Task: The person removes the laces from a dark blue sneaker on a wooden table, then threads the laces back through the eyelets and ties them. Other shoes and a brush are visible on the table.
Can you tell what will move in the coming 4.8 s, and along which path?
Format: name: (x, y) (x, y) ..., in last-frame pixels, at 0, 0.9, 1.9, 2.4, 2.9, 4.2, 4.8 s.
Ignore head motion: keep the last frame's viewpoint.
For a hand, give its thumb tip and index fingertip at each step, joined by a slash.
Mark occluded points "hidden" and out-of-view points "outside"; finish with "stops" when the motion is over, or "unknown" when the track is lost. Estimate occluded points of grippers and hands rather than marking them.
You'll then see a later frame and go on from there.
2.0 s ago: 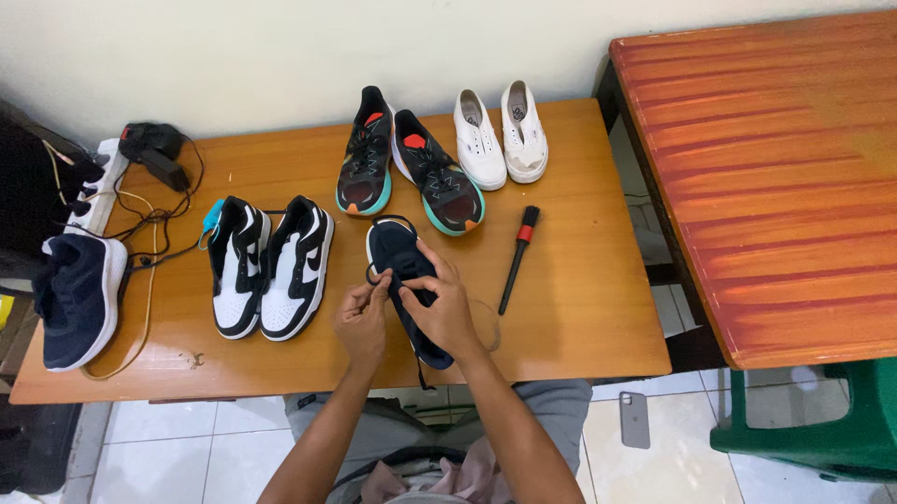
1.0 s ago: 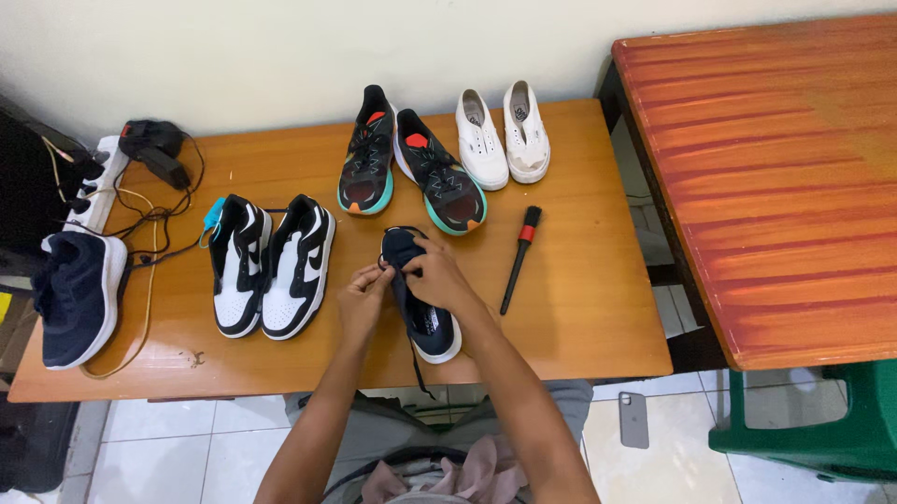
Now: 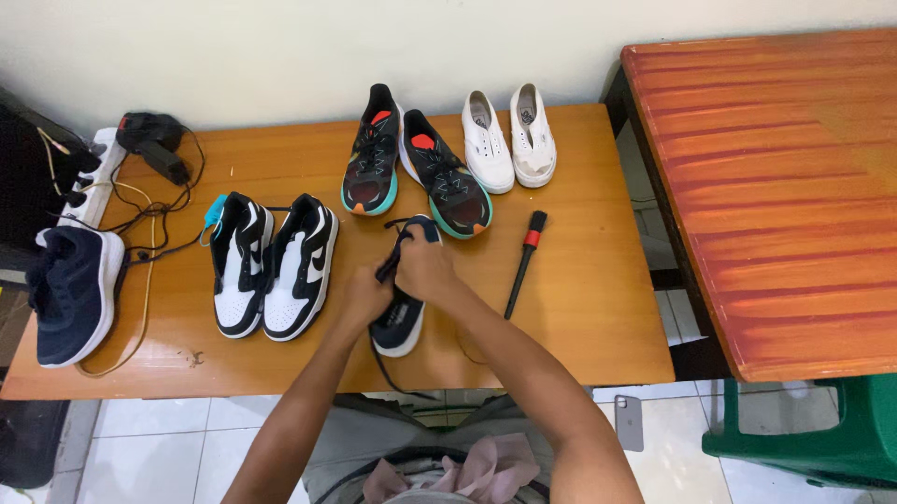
dark blue sneaker with white sole: (405, 287) (462, 272) (430, 273) (427, 265) (424, 266) (404, 268) (405, 272)
dark flat shoelace: (390, 265) (445, 276) (383, 270) (413, 261) (458, 262) (407, 267) (398, 278)
left hand: (396, 271)/(397, 247) (433, 278)/(439, 242) (371, 249)/(359, 212) (406, 271)/(381, 223) (396, 274)/(379, 228) (386, 283)/(366, 233) (396, 288)/(387, 270)
right hand: (405, 265)/(409, 254) (471, 303)/(470, 300) (420, 313)/(421, 308) (449, 280)/(450, 279) (556, 273)/(555, 268) (432, 278)/(433, 273) (423, 299)/(433, 296)

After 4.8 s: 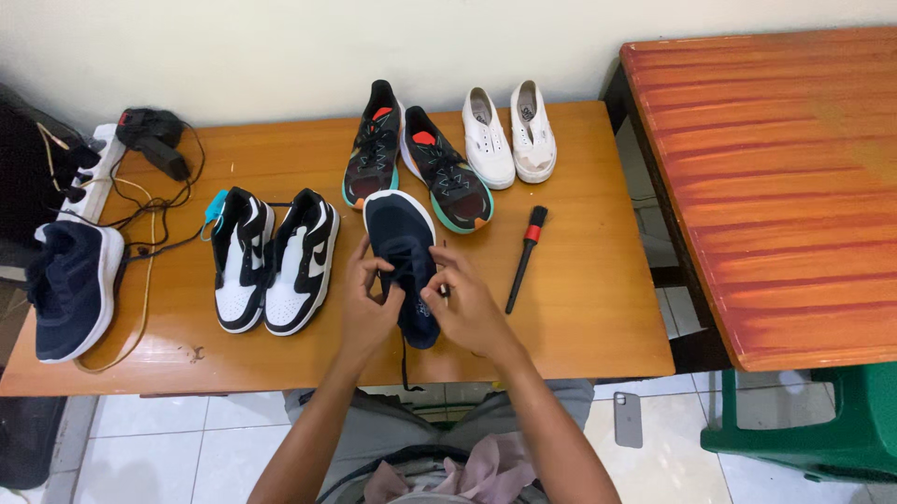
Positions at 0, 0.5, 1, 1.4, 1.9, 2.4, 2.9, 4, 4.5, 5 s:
dark blue sneaker with white sole: (406, 269) (412, 272) (409, 273) (408, 275) (407, 275) (400, 274) (389, 281) (388, 284) (391, 284) (399, 277)
dark flat shoelace: (399, 274) (389, 278) (384, 269) (384, 270) (385, 274) (386, 276) (384, 287) (392, 297) (395, 297) (400, 289)
left hand: (398, 285)/(389, 267) (373, 269)/(380, 274) (366, 262)/(381, 261) (367, 260)/(381, 256) (365, 273)/(377, 266) (372, 281)/(377, 271) (352, 298)/(369, 290) (383, 309)/(362, 279) (392, 318)/(360, 272) (396, 302)/(376, 269)
right hand: (425, 295)/(434, 292) (401, 302)/(412, 273) (394, 276)/(398, 265) (398, 281)/(410, 279) (398, 282)/(409, 282) (394, 284)/(399, 274) (389, 296)/(394, 292) (405, 313)/(411, 310) (415, 318)/(423, 312) (412, 316)/(420, 310)

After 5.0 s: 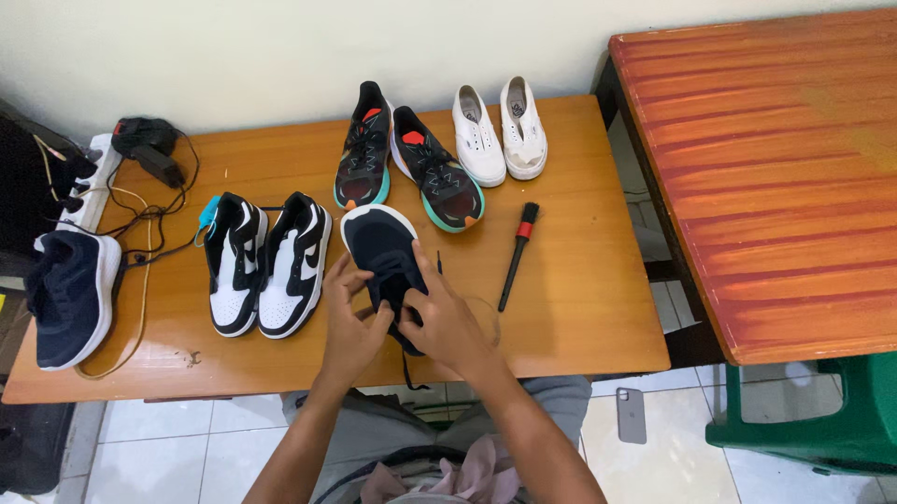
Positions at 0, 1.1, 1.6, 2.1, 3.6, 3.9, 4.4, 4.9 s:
dark flat shoelace: (392, 290) (387, 288) (398, 279) (394, 281) (400, 270) (404, 266) (402, 268) (396, 274)
left hand: (389, 302)/(368, 270) (382, 294)/(380, 287) (394, 289)/(388, 279) (387, 284)/(385, 280) (398, 275)/(392, 265) (400, 271)/(405, 268) (399, 272)/(404, 269) (391, 280)/(387, 270)
right hand: (404, 316)/(413, 310) (384, 297)/(391, 287) (412, 285)/(421, 273) (415, 286)/(415, 281) (404, 275)/(412, 260) (407, 276)/(416, 259) (406, 276)/(412, 259) (402, 279)/(408, 264)

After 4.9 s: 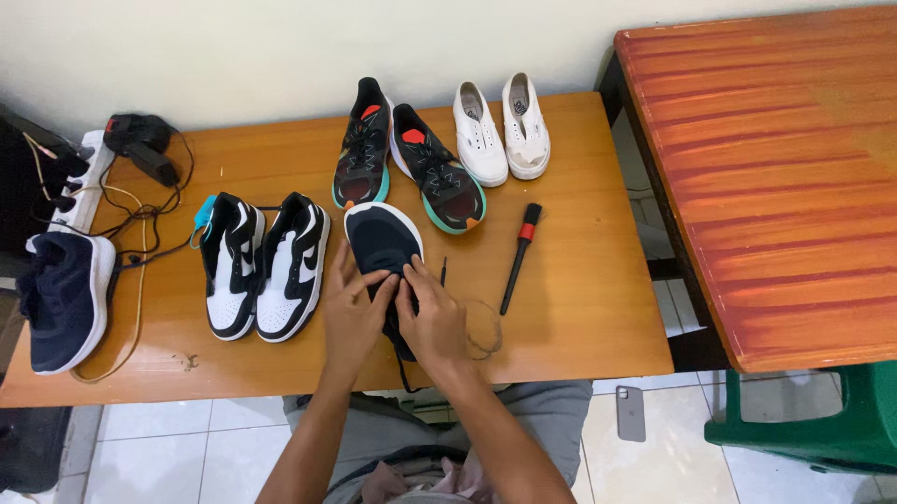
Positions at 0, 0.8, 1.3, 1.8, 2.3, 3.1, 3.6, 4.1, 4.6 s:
dark blue sneaker with white sole: (391, 279) (389, 280) (389, 278) (388, 279) (387, 281) (404, 274) stops
dark flat shoelace: (397, 276) (393, 278) (393, 274) (392, 276) (385, 281) (431, 342) stops
left hand: (392, 282)/(388, 272) (388, 284)/(379, 276) (390, 280)/(393, 272) (388, 279)/(388, 273) (376, 285)/(371, 278) (381, 259)/(380, 262) (379, 254)/(386, 264) (372, 245)/(374, 261) (377, 251)/(381, 264)
right hand: (403, 282)/(409, 266) (398, 283)/(405, 268) (397, 281)/(403, 265) (399, 285)/(403, 269) (399, 285)/(403, 271) (396, 259)/(396, 250) (396, 267)/(391, 261) stops

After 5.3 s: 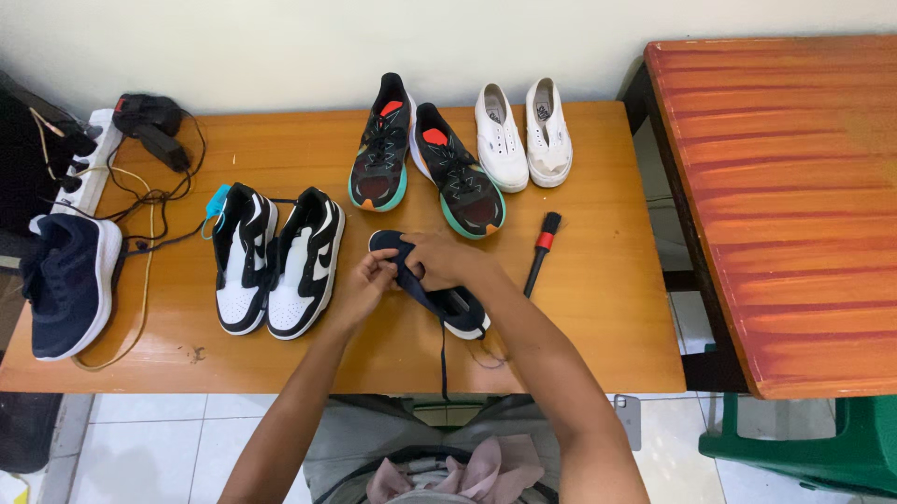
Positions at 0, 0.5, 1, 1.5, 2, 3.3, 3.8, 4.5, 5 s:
dark blue sneaker with white sole: (428, 286) (432, 288) (425, 269) (423, 266) (412, 279) (405, 291) (410, 295) (409, 288) (400, 227)
dark flat shoelace: (443, 356) (443, 359) (413, 377) (407, 375) (397, 373) (389, 277) (375, 235) (357, 237) (414, 340)
left hand: (393, 268)/(397, 255) (387, 276)/(383, 260) (424, 290)/(388, 232) (407, 292)/(385, 236) (408, 289)/(389, 263) (385, 279)/(387, 309) (365, 252)/(365, 229) (358, 199)/(377, 203) (425, 397)/(429, 403)
right hand: (424, 283)/(428, 279) (434, 284)/(431, 262) (436, 295)/(455, 265) (427, 299)/(453, 262) (414, 289)/(432, 258) (400, 275)/(392, 265) (388, 194)/(374, 185) (406, 288)/(431, 278) (431, 257)/(445, 217)

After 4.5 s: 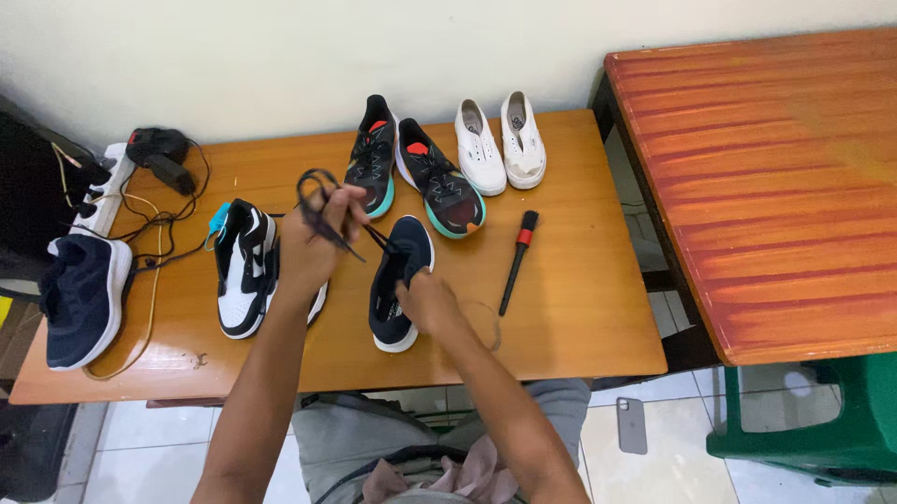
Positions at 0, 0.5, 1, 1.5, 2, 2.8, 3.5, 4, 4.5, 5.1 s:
dark blue sneaker with white sole: (401, 283) (389, 224) (399, 238) (391, 250) (405, 271) (423, 308) stops
dark flat shoelace: (341, 224) (401, 325) (437, 361) (431, 363) (412, 363) (421, 237) (436, 239) (440, 234) (428, 236) (432, 227)
left hand: (343, 192)/(361, 197) (412, 375)/(416, 382) (408, 464)/(433, 407) (379, 276)/(356, 232) (383, 285)/(377, 243) (394, 290)/(423, 281) (433, 312)/(427, 304) (430, 307)/(422, 305) (428, 237)/(433, 239) (416, 172)/(427, 174)
right hand: (398, 283)/(422, 274) (419, 253)/(430, 214) (416, 264)/(430, 233) (411, 279)/(405, 246) (409, 263)/(403, 255) (404, 171)/(403, 156) (423, 160)/(425, 157) (436, 166)/(434, 160) (461, 226)/(459, 208) (431, 218)/(417, 220)

